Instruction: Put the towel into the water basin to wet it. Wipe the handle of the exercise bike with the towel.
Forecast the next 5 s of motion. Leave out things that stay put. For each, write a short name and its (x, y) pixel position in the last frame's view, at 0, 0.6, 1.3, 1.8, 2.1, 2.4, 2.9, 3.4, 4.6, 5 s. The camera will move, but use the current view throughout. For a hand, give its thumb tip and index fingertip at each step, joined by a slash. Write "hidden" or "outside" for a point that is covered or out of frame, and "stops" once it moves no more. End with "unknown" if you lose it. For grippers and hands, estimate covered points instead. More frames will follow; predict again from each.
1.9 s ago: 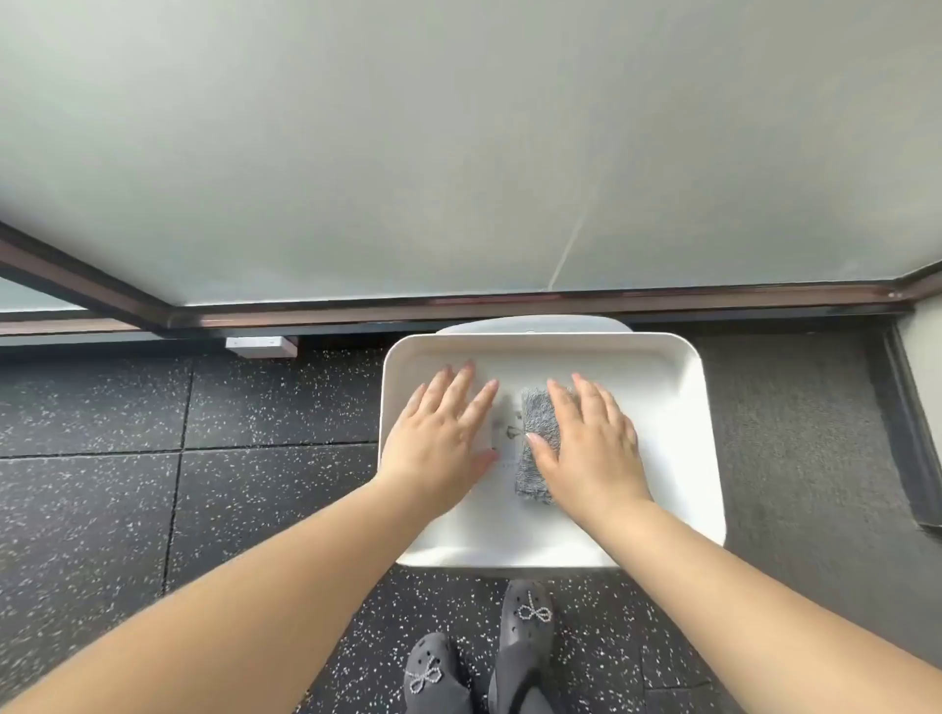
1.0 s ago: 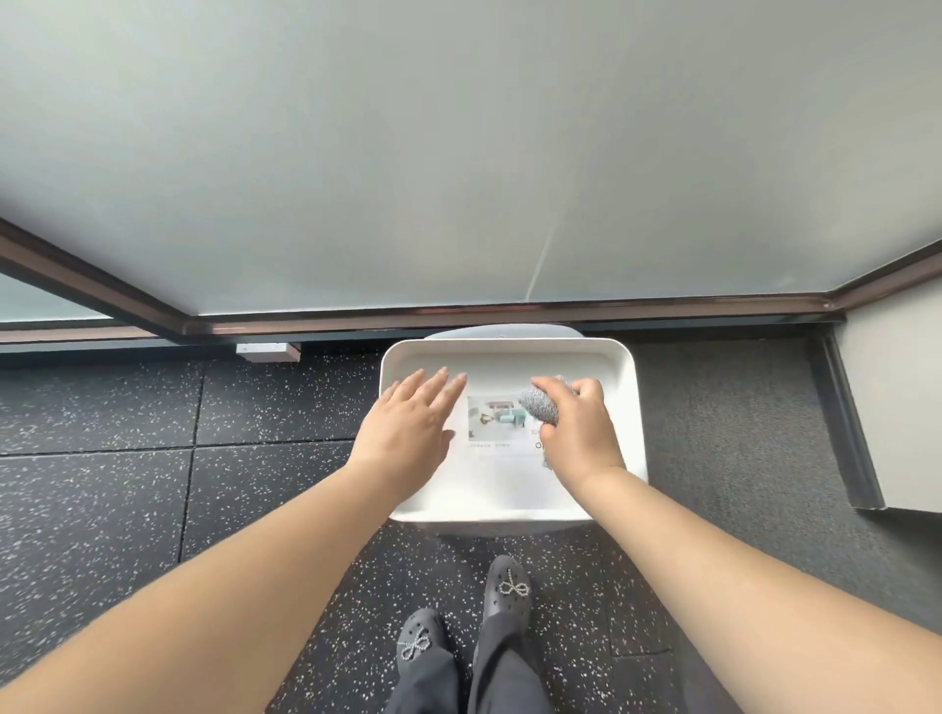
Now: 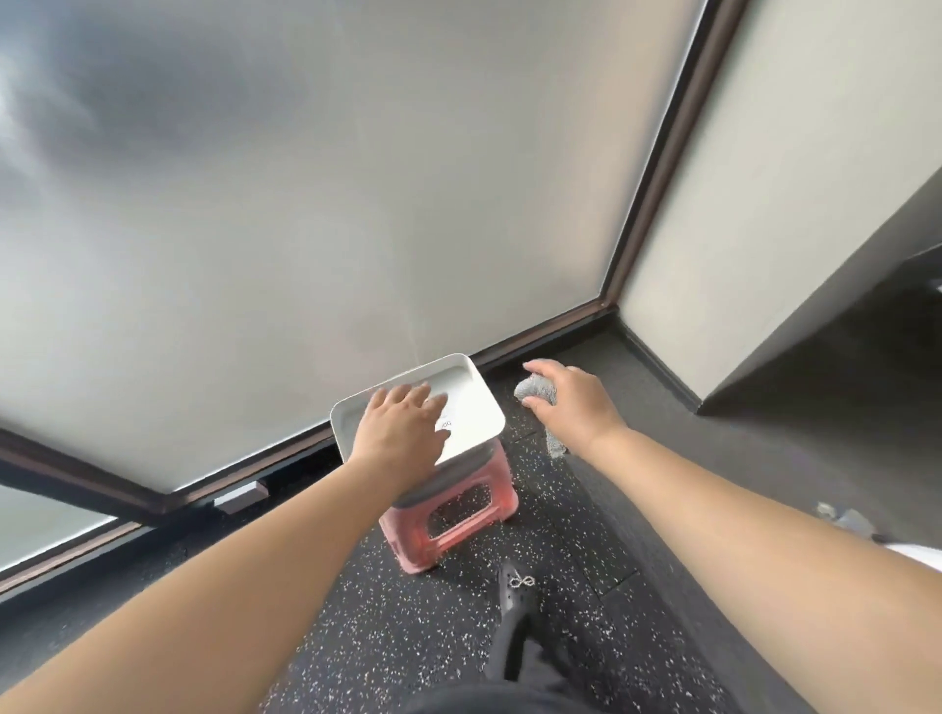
small gray towel: (539, 393) (935, 614) outside outside outside outside outside outside outside outside
left hand: (451, 424)/(447, 384) (724, 561)/(727, 499) outside outside outside outside outside outside outside outside
right hand: (527, 399)/(527, 365) (894, 613)/outside outside outside outside outside outside outside outside outside

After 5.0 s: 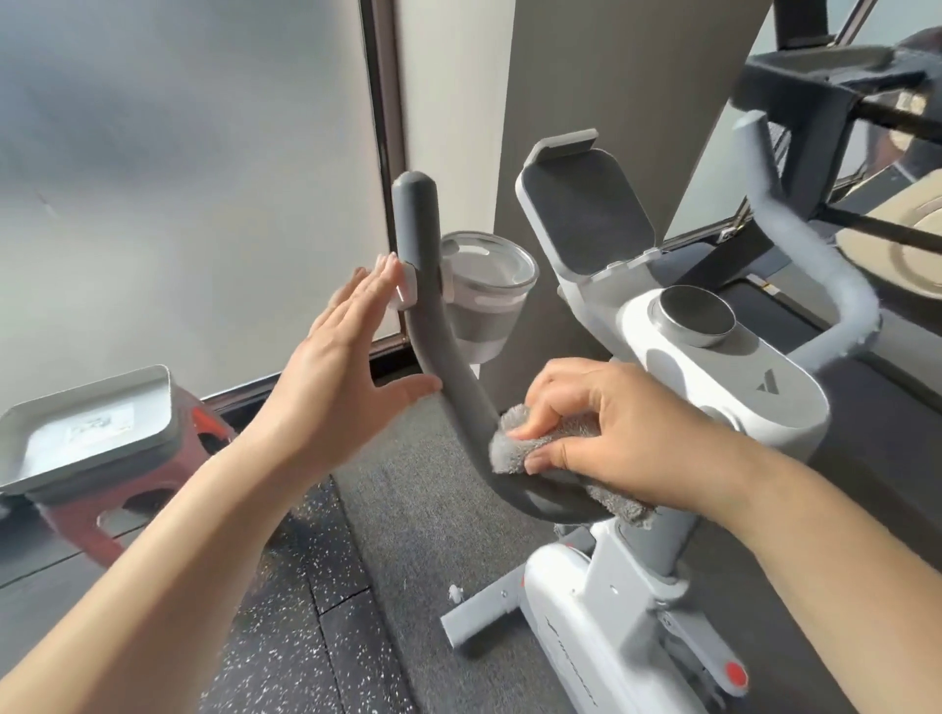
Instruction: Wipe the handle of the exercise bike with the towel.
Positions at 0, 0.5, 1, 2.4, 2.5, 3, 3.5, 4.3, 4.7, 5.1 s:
small gray towel: (542, 439) (596, 480) (645, 474) (716, 429) (688, 440) (599, 446) (539, 427) (490, 282) (484, 269) (510, 294)
left hand: (434, 381)/(396, 258) (489, 451)/(467, 355) (536, 493)/(486, 377) (542, 493)/(504, 388) (542, 492)/(505, 386) (547, 505)/(493, 396) (540, 513)/(455, 384) (506, 397)/(453, 322) (508, 399)/(445, 318) (505, 399)/(444, 324)
right hand: (513, 466)/(512, 446) (573, 505)/(570, 489) (641, 492)/(625, 469) (728, 438)/(699, 413) (699, 454)/(669, 426) (554, 415)/(552, 402) (487, 389)/(510, 390) (456, 272)/(483, 265) (448, 250)/(475, 240) (471, 281)/(495, 273)

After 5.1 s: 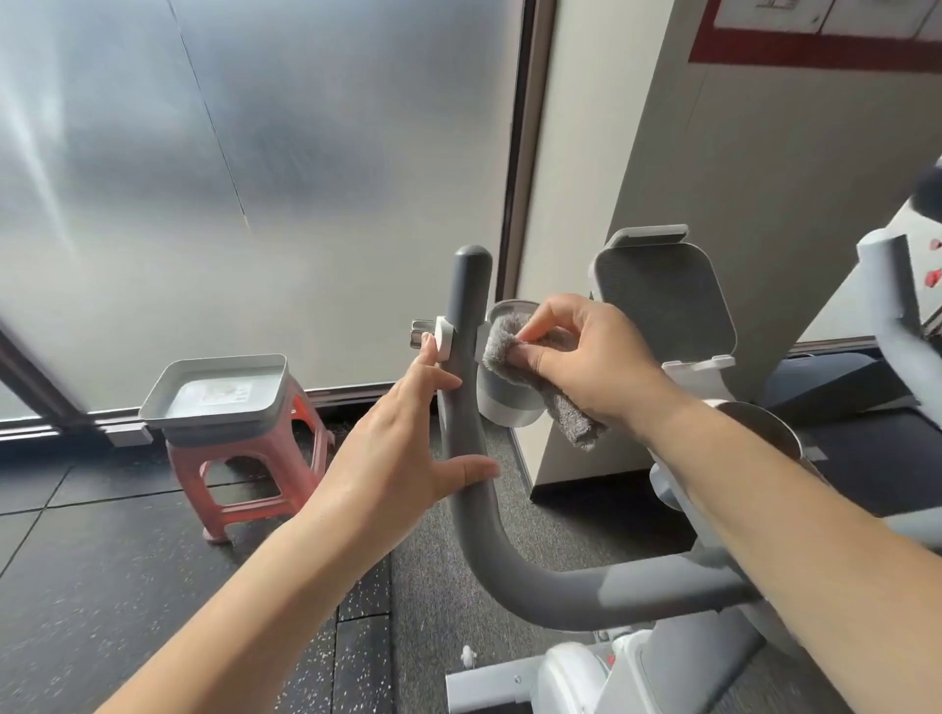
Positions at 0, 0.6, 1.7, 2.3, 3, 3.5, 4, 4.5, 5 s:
small gray towel: (533, 371) (545, 504) (595, 566) (659, 561) (695, 548) (655, 578) outside (636, 683) (666, 665)
left hand: (499, 470)/(463, 384) (498, 529)/(465, 391) (506, 535)/(466, 410) (545, 591)/(499, 448) (553, 585)/(508, 443) (548, 584)/(502, 445) (545, 582)/(495, 455) (544, 579)/(488, 473) (540, 576)/(486, 477)
right hand: (499, 351)/(520, 348) (495, 467)/(506, 458) (524, 548)/(527, 539) (601, 570)/(575, 558) (694, 547)/(655, 540) (653, 593)/(640, 550) (651, 684)/(690, 666) (670, 618)/(686, 643) (728, 620)/(718, 621)

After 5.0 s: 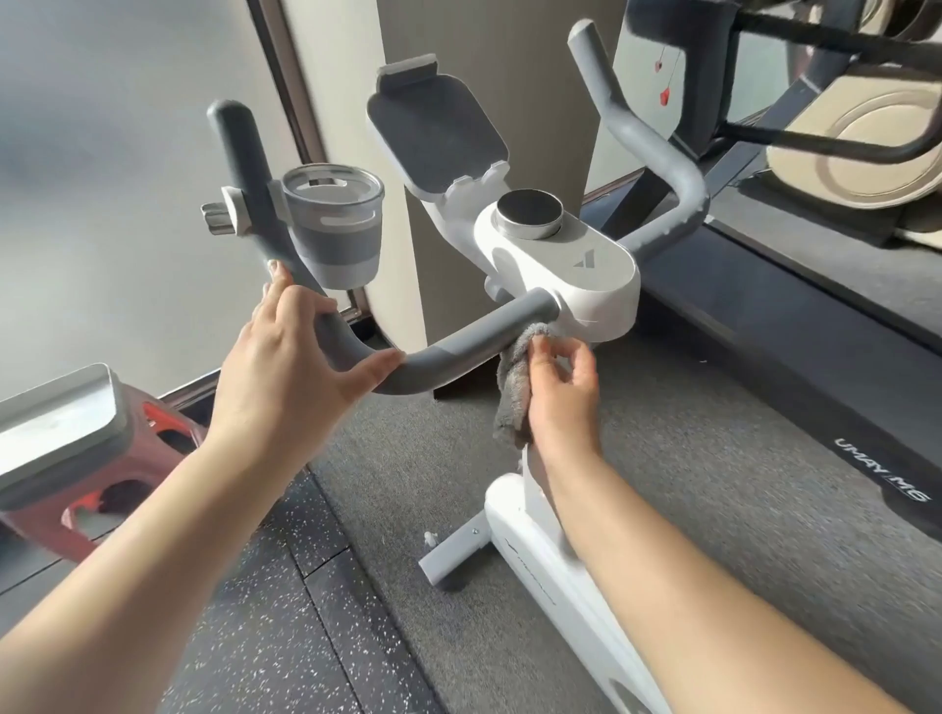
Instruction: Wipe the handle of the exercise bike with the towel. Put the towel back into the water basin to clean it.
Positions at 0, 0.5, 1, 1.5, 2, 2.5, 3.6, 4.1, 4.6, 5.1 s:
small gray towel: (515, 383) (511, 379) (329, 436) (272, 381) (220, 334) (131, 293) (186, 99) (227, 97) (193, 170) (111, 306)
left hand: (397, 352)/(328, 305) (338, 363)/(329, 301) (286, 339)/(305, 286) (219, 282)/(240, 246) (160, 259)/(182, 243) (132, 241)/(122, 233) (201, 85)/(196, 64) (216, 84)/(244, 74) (178, 174)/(204, 156) (139, 307)/(131, 288)
right hand: (540, 329)/(538, 338) (536, 330)/(535, 338) (367, 390)/(363, 406) (294, 338)/(305, 356) (226, 289)/(252, 299) (158, 264)/(162, 239) (231, 209)/(229, 148) (214, 198)/(225, 142) (215, 195)/(254, 146) (222, 320)/(202, 286)

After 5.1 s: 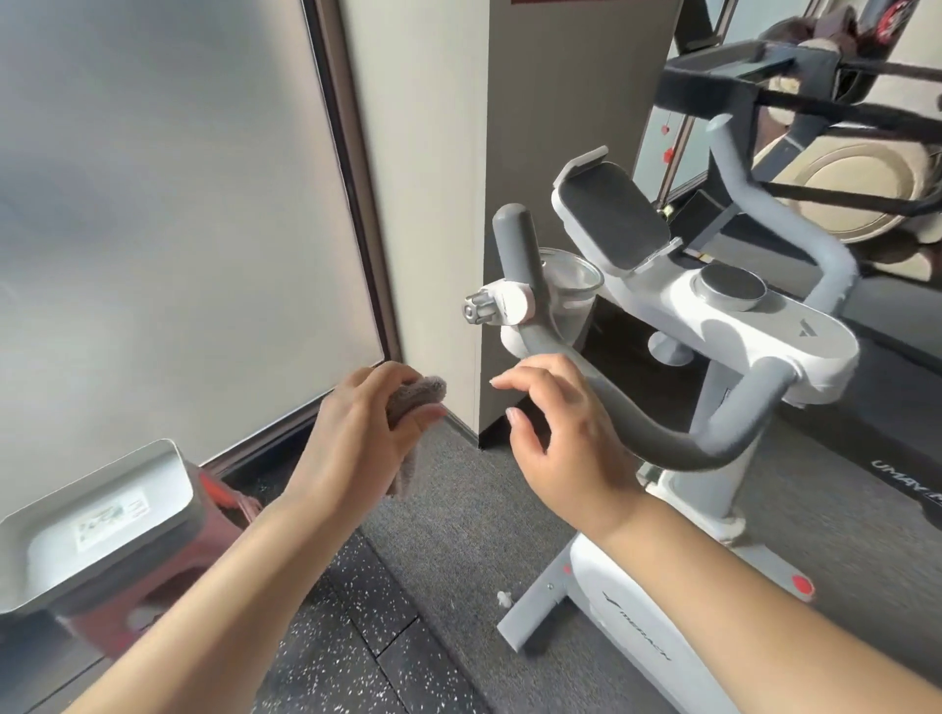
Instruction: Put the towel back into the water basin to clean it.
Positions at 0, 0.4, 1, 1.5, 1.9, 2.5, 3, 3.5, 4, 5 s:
small gray towel: (414, 405) (413, 564) outside hidden hidden hidden hidden hidden hidden outside
left hand: (445, 404)/(427, 385) (418, 566)/(421, 550) outside outside unknown
right hand: (518, 411)/(502, 379) (533, 527)/(508, 488) outside/(505, 694) outside outside unknown

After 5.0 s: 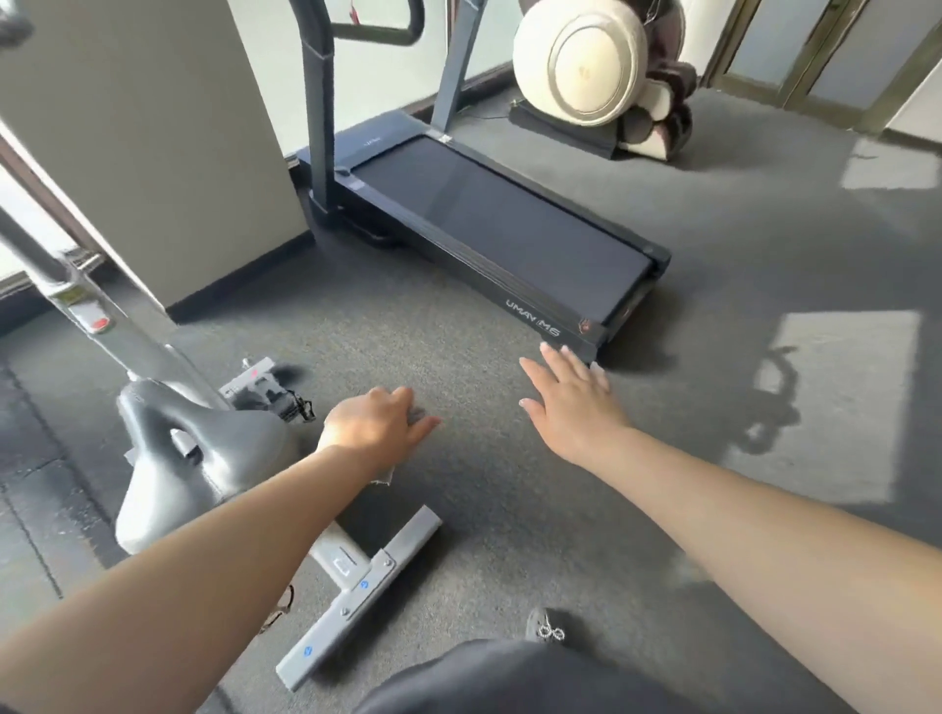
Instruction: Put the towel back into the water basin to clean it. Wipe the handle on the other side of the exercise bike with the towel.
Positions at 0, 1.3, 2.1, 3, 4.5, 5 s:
small gray towel: (414, 418) (289, 208) (144, 100) (136, 52) outside outside
left hand: (436, 415)/(398, 415) (290, 198)/(272, 200) (140, 87)/(115, 75) (140, 52)/(94, 36) outside outside
right hand: (526, 394)/(527, 354) (335, 157)/(327, 151) (175, 87)/(154, 73) (138, 44)/(123, 35) outside outside

